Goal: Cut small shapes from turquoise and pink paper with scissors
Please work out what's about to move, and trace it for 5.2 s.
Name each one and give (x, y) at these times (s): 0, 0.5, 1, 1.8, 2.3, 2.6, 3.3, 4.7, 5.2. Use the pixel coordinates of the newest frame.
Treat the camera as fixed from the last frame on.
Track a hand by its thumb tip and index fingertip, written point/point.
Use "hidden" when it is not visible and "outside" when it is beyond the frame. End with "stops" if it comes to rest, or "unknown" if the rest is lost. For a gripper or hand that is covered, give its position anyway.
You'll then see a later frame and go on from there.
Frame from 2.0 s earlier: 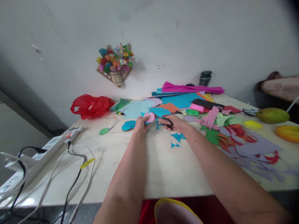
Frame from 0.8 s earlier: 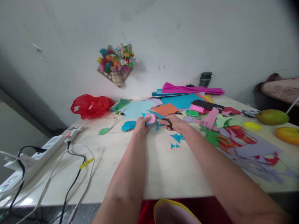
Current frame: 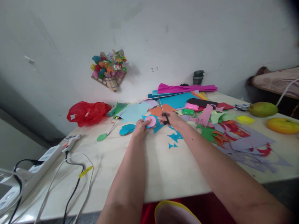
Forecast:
black-handled scissors: (164, 114) (163, 116) (162, 114) (164, 119) (164, 122) stops
left hand: (153, 120)/(151, 120) (158, 122)/(157, 123) (158, 121)/(157, 122) (155, 120)/(153, 120) (153, 120)/(152, 120) stops
right hand: (157, 118)/(160, 115) (157, 122)/(158, 117) (158, 120)/(159, 115) (158, 122)/(163, 124) (161, 125)/(165, 126) (160, 125)/(166, 127) (159, 126)/(164, 127) (158, 123)/(165, 127) (159, 126)/(165, 127)

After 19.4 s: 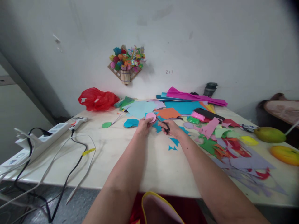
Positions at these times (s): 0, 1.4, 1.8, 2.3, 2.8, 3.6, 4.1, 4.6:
black-handled scissors: (162, 123) (162, 122) (162, 122) (162, 122) (162, 122) (162, 122) (163, 122) (168, 120)
right hand: (157, 123)/(161, 127) (156, 123)/(161, 127) (157, 123)/(161, 126) (156, 124)/(161, 126) (156, 124)/(161, 126) (157, 124)/(162, 126) (156, 125)/(161, 126) (161, 121)/(165, 120)

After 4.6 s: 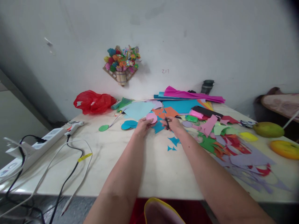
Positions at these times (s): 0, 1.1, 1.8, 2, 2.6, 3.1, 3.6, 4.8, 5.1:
pink paper circle with turquoise paper backing: (152, 118) (158, 119) (153, 118) stops
left hand: (154, 119)/(153, 118) (161, 119)/(159, 119) (156, 118)/(154, 118) (155, 118)/(153, 117) stops
right hand: (159, 121)/(163, 120) (160, 118)/(164, 114) (159, 121)/(163, 125) (158, 123)/(163, 128) (158, 123)/(161, 127) (158, 124)/(162, 128) stops

